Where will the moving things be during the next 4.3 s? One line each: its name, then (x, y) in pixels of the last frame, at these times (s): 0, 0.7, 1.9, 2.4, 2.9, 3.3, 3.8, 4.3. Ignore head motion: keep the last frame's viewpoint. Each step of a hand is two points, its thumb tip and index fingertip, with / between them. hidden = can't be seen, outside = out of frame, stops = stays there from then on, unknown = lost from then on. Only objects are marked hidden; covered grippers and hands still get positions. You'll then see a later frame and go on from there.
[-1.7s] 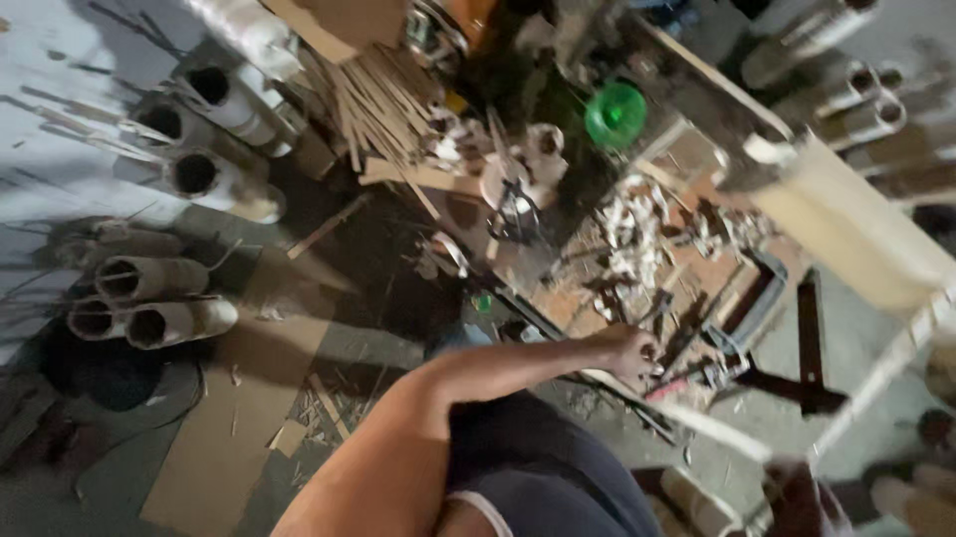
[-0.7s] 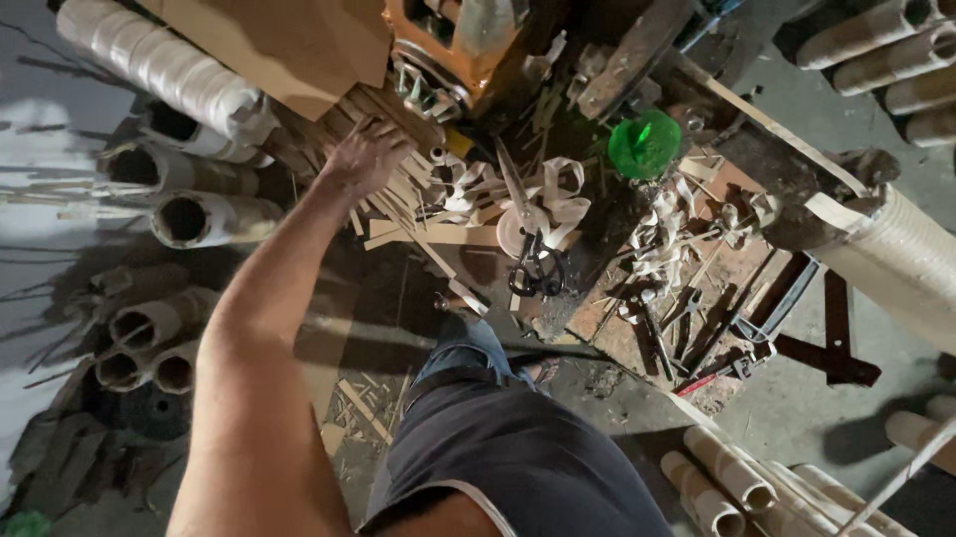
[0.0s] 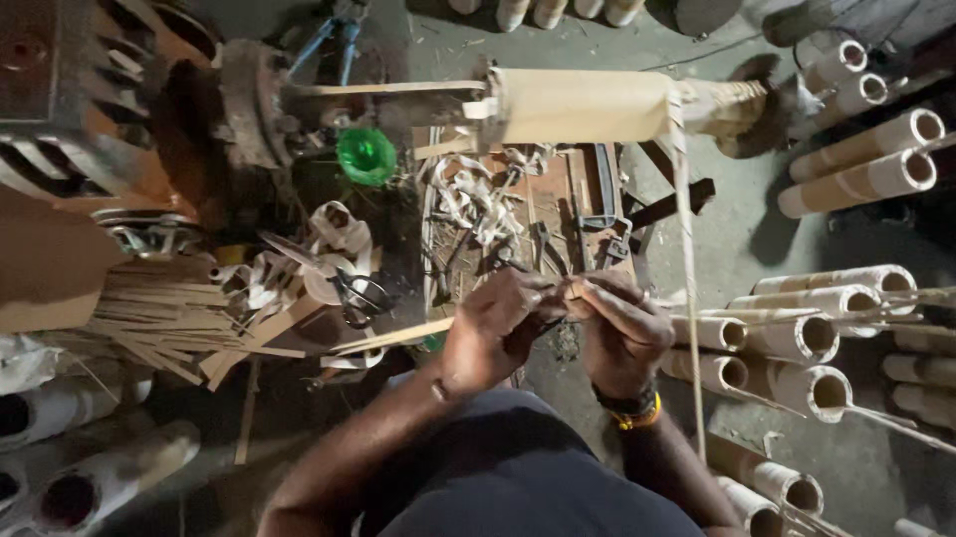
black-handled scissors: (338, 280) (338, 280) (376, 318) (433, 325) (319, 271) stops
thin brown cardboard strip: (471, 319) (556, 392) (162, 397) (298, 425) (350, 311) (492, 224) (543, 201) (586, 182)
left hand: (548, 316)/(555, 294) (577, 380)/(584, 352) (220, 328)/(202, 312) (356, 339)/(344, 318) (330, 277)/(339, 267) (499, 205)/(509, 203) (599, 171)/(615, 156) (570, 204)/(585, 221)
right hand: (587, 297)/(585, 286) (624, 335)/(625, 324) (422, 356)/(398, 355) (455, 373)/(465, 365) (347, 285)/(328, 264) (508, 163)/(516, 142) (594, 113)/(601, 95) (609, 134)/(600, 105)

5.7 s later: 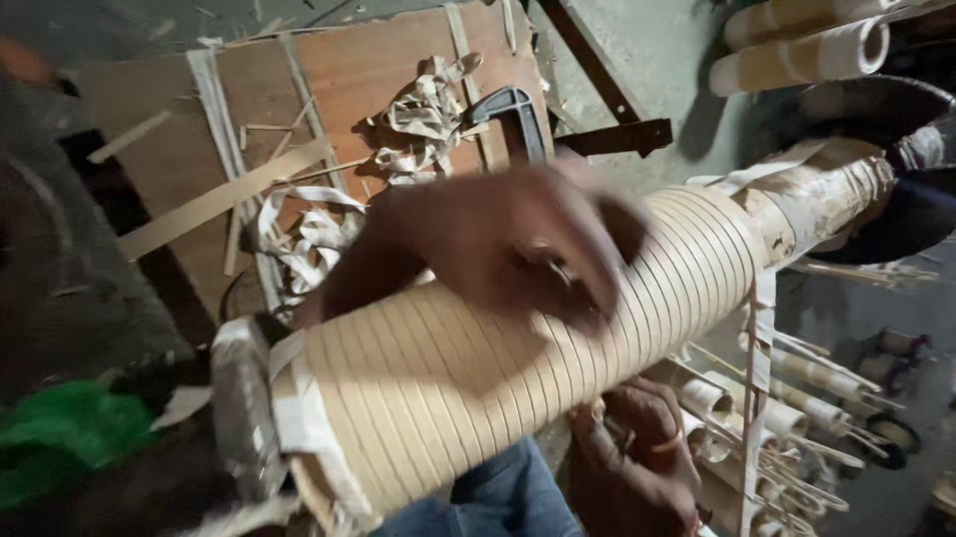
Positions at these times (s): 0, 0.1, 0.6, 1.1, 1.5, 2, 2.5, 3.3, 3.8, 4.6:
left hand: (590, 309)/(590, 306) (520, 216)/(523, 213) (407, 481)/(404, 472) outside outside outside outside outside outside outside
right hand: (578, 404)/(572, 399) (577, 405)/(573, 406) outside/(607, 528) outside outside outside outside outside outside (130, 485)/(80, 428)

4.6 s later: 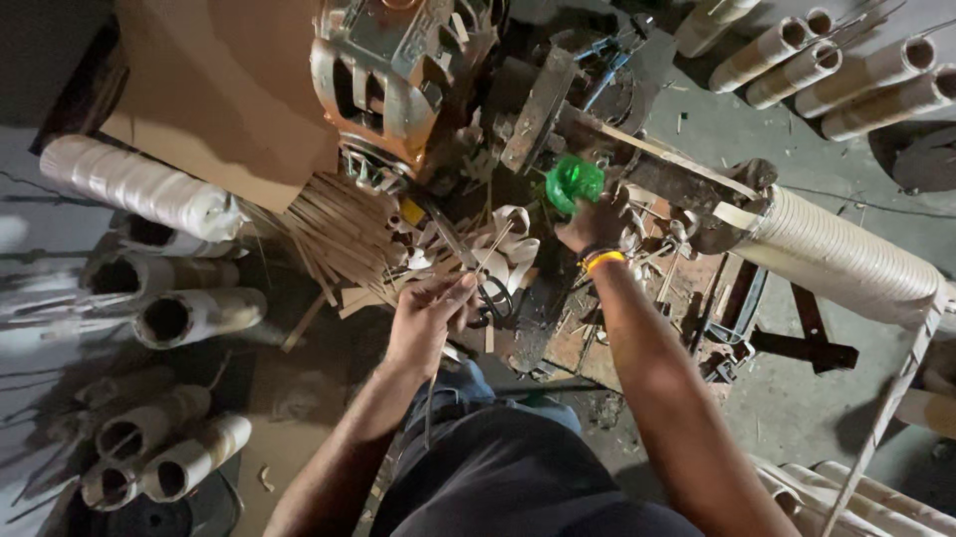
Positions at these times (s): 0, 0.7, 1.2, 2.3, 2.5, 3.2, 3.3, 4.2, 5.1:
thin brown cardboard strip: (453, 313) (470, 293) (615, 354) outside outside outside outside outside outside
left hand: (467, 280)/(481, 281) (481, 283)/(492, 282) (612, 353)/(618, 345) outside outside outside outside outside (770, 478)/(763, 452)
right hand: (560, 226)/(575, 194) (584, 201)/(600, 194) (700, 345)/(728, 323) outside outside outside outside outside outside

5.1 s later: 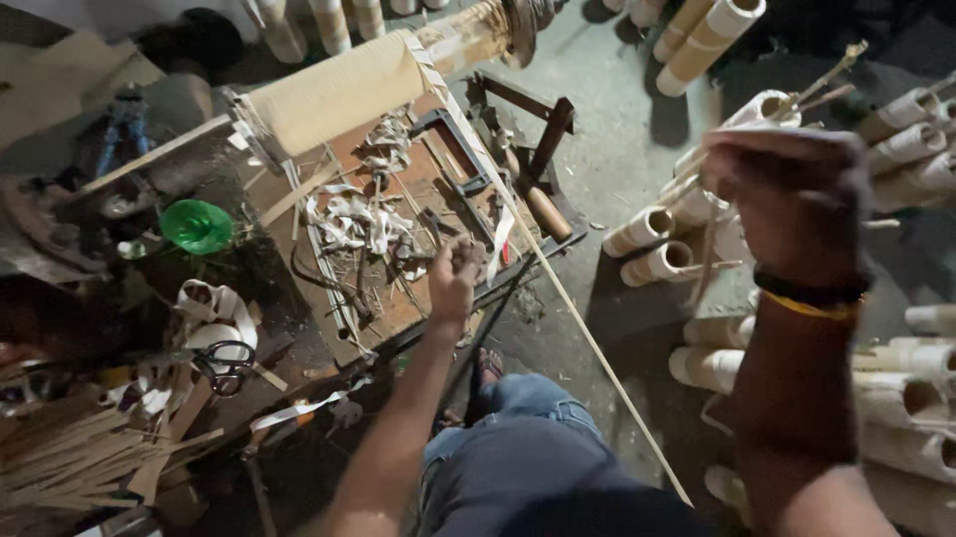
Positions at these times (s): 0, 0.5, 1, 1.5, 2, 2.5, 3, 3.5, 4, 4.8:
thin brown cardboard strip: (711, 224) (564, 314) (559, 330) (556, 327) (559, 326) (562, 329) (562, 327) (563, 325) (560, 325) (569, 339)
white cloth tape: (499, 242) (494, 250) (485, 258) (483, 259) (484, 251) (485, 250) (487, 250) (489, 246) (510, 248) (557, 240)
left hand: (480, 240)/(474, 230) (488, 236)/(492, 209) (485, 249)/(491, 254) (485, 248)/(492, 255) (484, 253)/(489, 264) (481, 260)/(487, 272) (484, 260)/(488, 274) (487, 257)/(490, 274) (519, 273)/(515, 287) (651, 254)/(645, 253)
right hand: (713, 173)/(711, 154) (530, 243)/(522, 238) (516, 246)/(509, 244) (515, 246)/(507, 245) (510, 244)/(502, 242) (512, 246)/(508, 245) (516, 246)/(510, 246) (516, 242)/(511, 243) (512, 245)/(507, 244) (520, 251)/(520, 237)

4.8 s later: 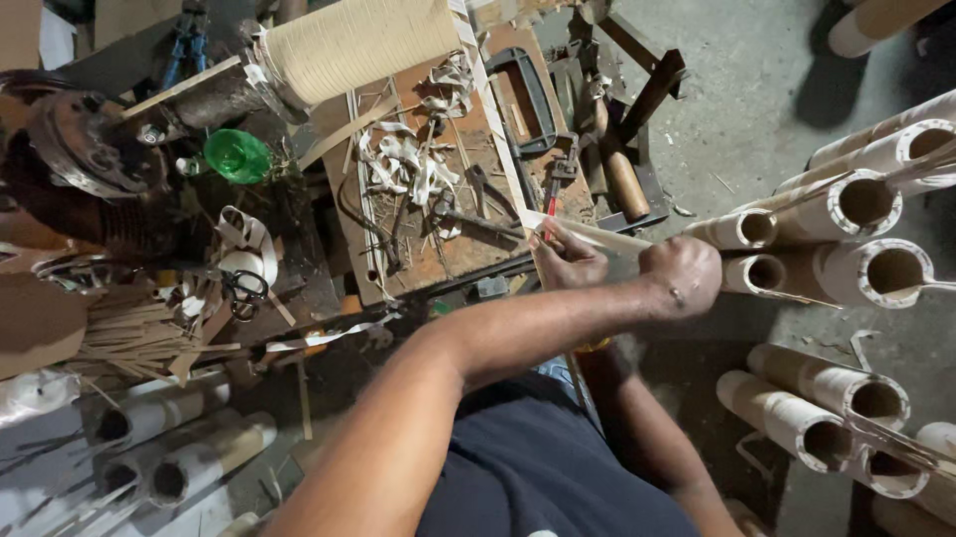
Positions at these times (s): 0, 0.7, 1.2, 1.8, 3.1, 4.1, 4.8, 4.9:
thin brown cardboard strip: (569, 352) (558, 328) (565, 325) (558, 317) (546, 294) (580, 356) stops
white cloth tape: (595, 236) (522, 232) (523, 241) (515, 250) (595, 279) (523, 278) (517, 292) (521, 289)
left hand: (699, 279)/(694, 276) (551, 225)/(535, 207) (531, 220)/(529, 225) (523, 229)/(523, 235) (654, 334)/(619, 334) (520, 297)/(518, 305) (514, 319)/(508, 326) (513, 326)/(506, 333)
right hand: (540, 244)/(546, 228) (536, 242)/(526, 234) (539, 239)/(535, 233) (533, 211)/(530, 212) (563, 246)/(537, 252) (617, 297)/(602, 307) (546, 234)/(545, 247) (548, 246)/(550, 262)

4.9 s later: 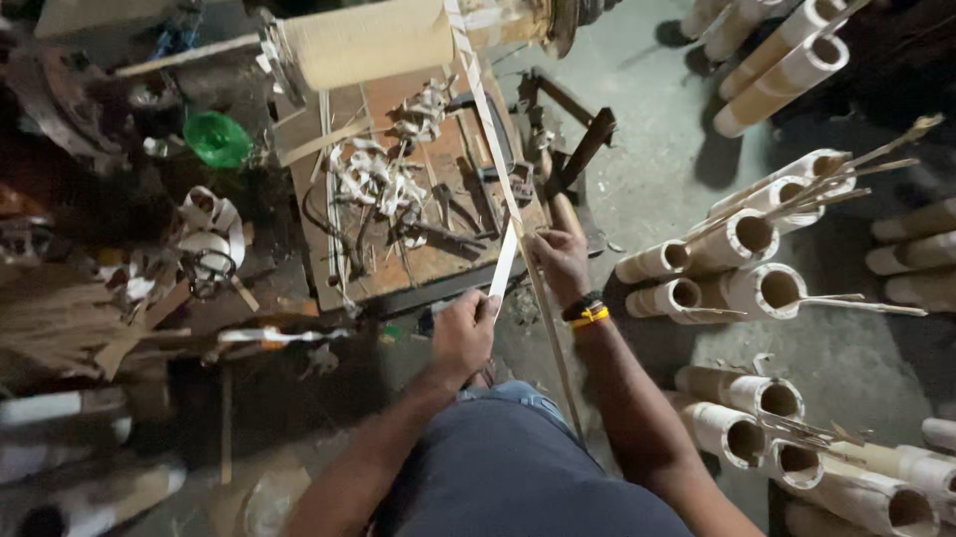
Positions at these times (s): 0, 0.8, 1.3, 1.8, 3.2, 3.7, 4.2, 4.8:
thin brown cardboard strip: (550, 328) (526, 300) (532, 325) (538, 348) (550, 322) (538, 319) (551, 345) (552, 355)
white cloth tape: (503, 265) (552, 268) (599, 307) (572, 346) (575, 333) (573, 325) (565, 300) (520, 334)
left hand: (496, 298)/(488, 309) (594, 318)/(582, 313) (595, 308)/(562, 295) (509, 271)/(508, 277) (561, 336)/(549, 334) (605, 384)/(591, 373) (526, 270)/(526, 270) (531, 264)/(529, 272)
right hand: (526, 233)/(526, 249) (526, 267)/(514, 261) (533, 263)/(506, 267) (513, 301)/(496, 311) (554, 322)/(548, 296) (558, 304)/(558, 293) (607, 304)/(585, 307) (513, 415)/(498, 375)

